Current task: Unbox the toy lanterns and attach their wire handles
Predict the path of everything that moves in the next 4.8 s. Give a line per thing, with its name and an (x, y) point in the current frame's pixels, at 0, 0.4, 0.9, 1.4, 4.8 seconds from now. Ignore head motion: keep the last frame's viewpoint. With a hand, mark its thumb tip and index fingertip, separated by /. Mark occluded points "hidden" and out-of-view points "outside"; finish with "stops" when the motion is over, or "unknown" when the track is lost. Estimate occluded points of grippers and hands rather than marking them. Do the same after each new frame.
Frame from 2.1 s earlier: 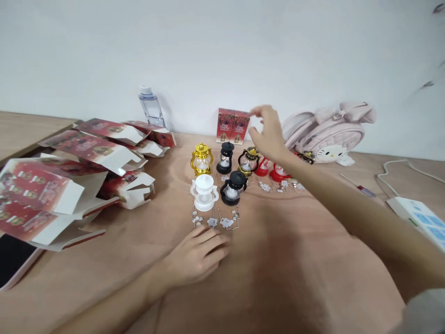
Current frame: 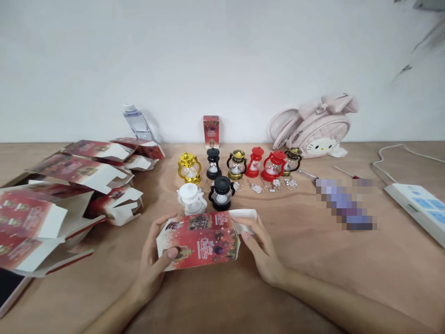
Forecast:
red printed lantern box: (202, 241) (201, 248) (205, 248) (194, 237) (219, 239)
gold toy lantern: hidden hidden hidden (252, 207) (273, 207)
left hand: (175, 243)/(173, 217) (180, 251)/(173, 222) (190, 261)/(175, 228) (171, 240)/(165, 216) (182, 251)/(189, 245)
right hand: (245, 230)/(233, 227) (235, 237)/(233, 248) (233, 237)/(229, 235) (268, 193)/(265, 193) unknown

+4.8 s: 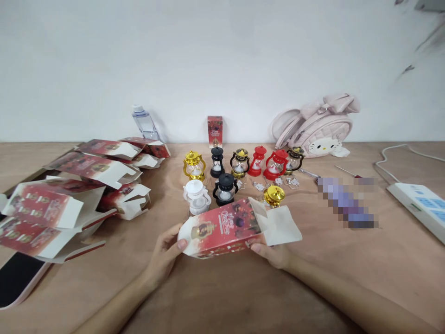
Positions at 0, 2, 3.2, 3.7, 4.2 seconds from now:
red printed lantern box: (224, 230) (222, 236) (220, 257) (149, 210) (67, 156)
left hand: (189, 242)/(195, 238) (202, 274)/(185, 258) (202, 279)/(209, 289) unknown

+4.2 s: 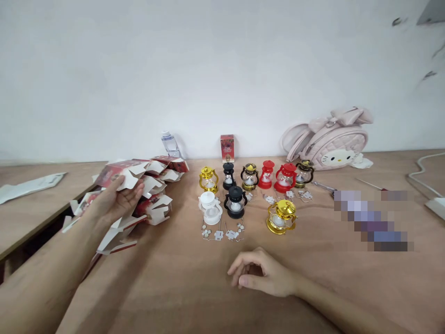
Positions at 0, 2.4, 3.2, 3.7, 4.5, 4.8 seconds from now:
gold toy lantern: (281, 216) (230, 236) (237, 253) (230, 241) (226, 261) (225, 262)
wire lantern handle: hidden (262, 239) (261, 248) (261, 253) (273, 215) (268, 218)
left hand: (131, 175)/(133, 179) (233, 247)/(221, 229) (228, 242)/(229, 241) (220, 231)/(221, 233) (236, 279)/(218, 265) (235, 275)/(236, 262)
right hand: (236, 285)/(229, 279) (268, 248)/(270, 253) (247, 245)/(252, 247) (258, 234)/(259, 246) (275, 212)/(278, 206) (268, 225)/(261, 226)

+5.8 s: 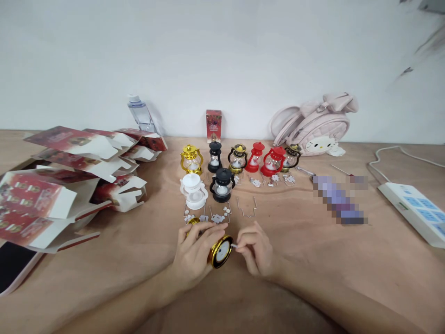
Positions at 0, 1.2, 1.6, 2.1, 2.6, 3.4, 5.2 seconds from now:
gold toy lantern: (212, 244) (211, 243) (214, 250) (216, 241) (217, 239) (217, 243) (226, 257)
small plastic battery pull tab: (234, 246) (243, 205) stops
white battery cover: (222, 253) (220, 252) (222, 259) (227, 241) (227, 239) (227, 244) (237, 260)
left hand: (217, 240)/(226, 232) (219, 242)/(224, 233) (222, 252)/(229, 237) (223, 246)/(224, 227) (223, 245)/(224, 227) (225, 250)/(225, 231) (227, 265)/(231, 236)
right hand: (243, 243)/(238, 248) (222, 255)/(226, 246) (222, 265)/(223, 258) (235, 251)/(227, 244) (233, 249)/(226, 244) (234, 255)/(230, 245) (278, 199)/(273, 195)

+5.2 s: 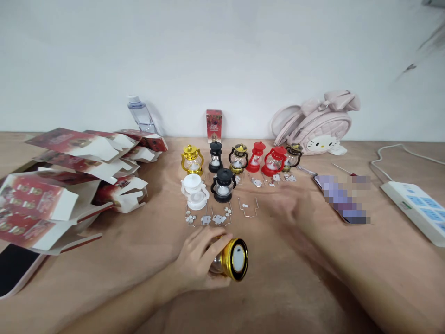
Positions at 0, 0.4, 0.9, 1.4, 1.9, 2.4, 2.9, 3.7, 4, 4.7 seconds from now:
gold toy lantern: (228, 258) (221, 254) (218, 249) (218, 244) (219, 243) (222, 244) (221, 245) (221, 246) (221, 250) (221, 243)
clear-handled screwdriver: (311, 174) (328, 169) (355, 161) (277, 230) (276, 265) (279, 272) (281, 277) (279, 298) (282, 297) (280, 225)
white battery cover: (238, 261) (226, 257) (224, 250) (224, 244) (226, 243) (229, 245) (228, 244) (229, 246) (238, 245) hidden
left hand: (229, 266)/(232, 237) (229, 259)/(224, 236) (228, 259)/(220, 232) (226, 251)/(220, 228) (231, 250)/(219, 230) (230, 248)/(220, 233) (229, 247)/(221, 234) (226, 246)/(220, 233) (230, 252)/(222, 237) (229, 249)/(220, 230)
right hand: (279, 199)/(275, 195) (307, 164)/(310, 169) (356, 142)/(353, 154) (242, 232)/(239, 243) (229, 254)/(236, 251) (230, 250)/(242, 263) (231, 253)/(246, 269) (230, 256)/(243, 275) (235, 254)/(245, 266) (253, 205)/(261, 213)

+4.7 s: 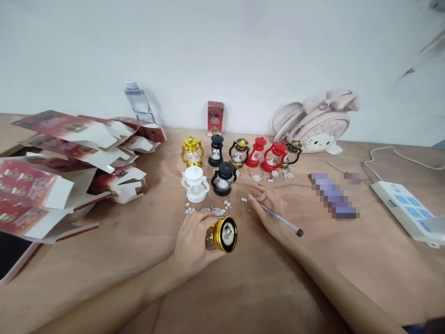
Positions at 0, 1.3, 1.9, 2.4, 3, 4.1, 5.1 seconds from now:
gold toy lantern: (221, 235) (219, 235) (220, 233) (221, 235) (221, 237) (221, 231) (241, 200)
clear-handled screwdriver: (280, 218) (284, 193) stops
silver button batteries: (228, 235) (228, 236) (229, 234) (230, 236) (229, 237) (234, 221) (252, 219)
left hand: (229, 240)/(220, 222) (226, 236)/(221, 223) (227, 236)/(221, 221) (226, 235)/(220, 223) (226, 237)/(220, 224) (224, 233)/(219, 219) (238, 194)/(247, 194)
right hand: (253, 199)/(260, 206) (234, 230)/(230, 234) (235, 232)/(230, 237) (234, 233)/(231, 238) (239, 235)/(233, 240) (235, 225)/(232, 225) (247, 229)/(251, 233)

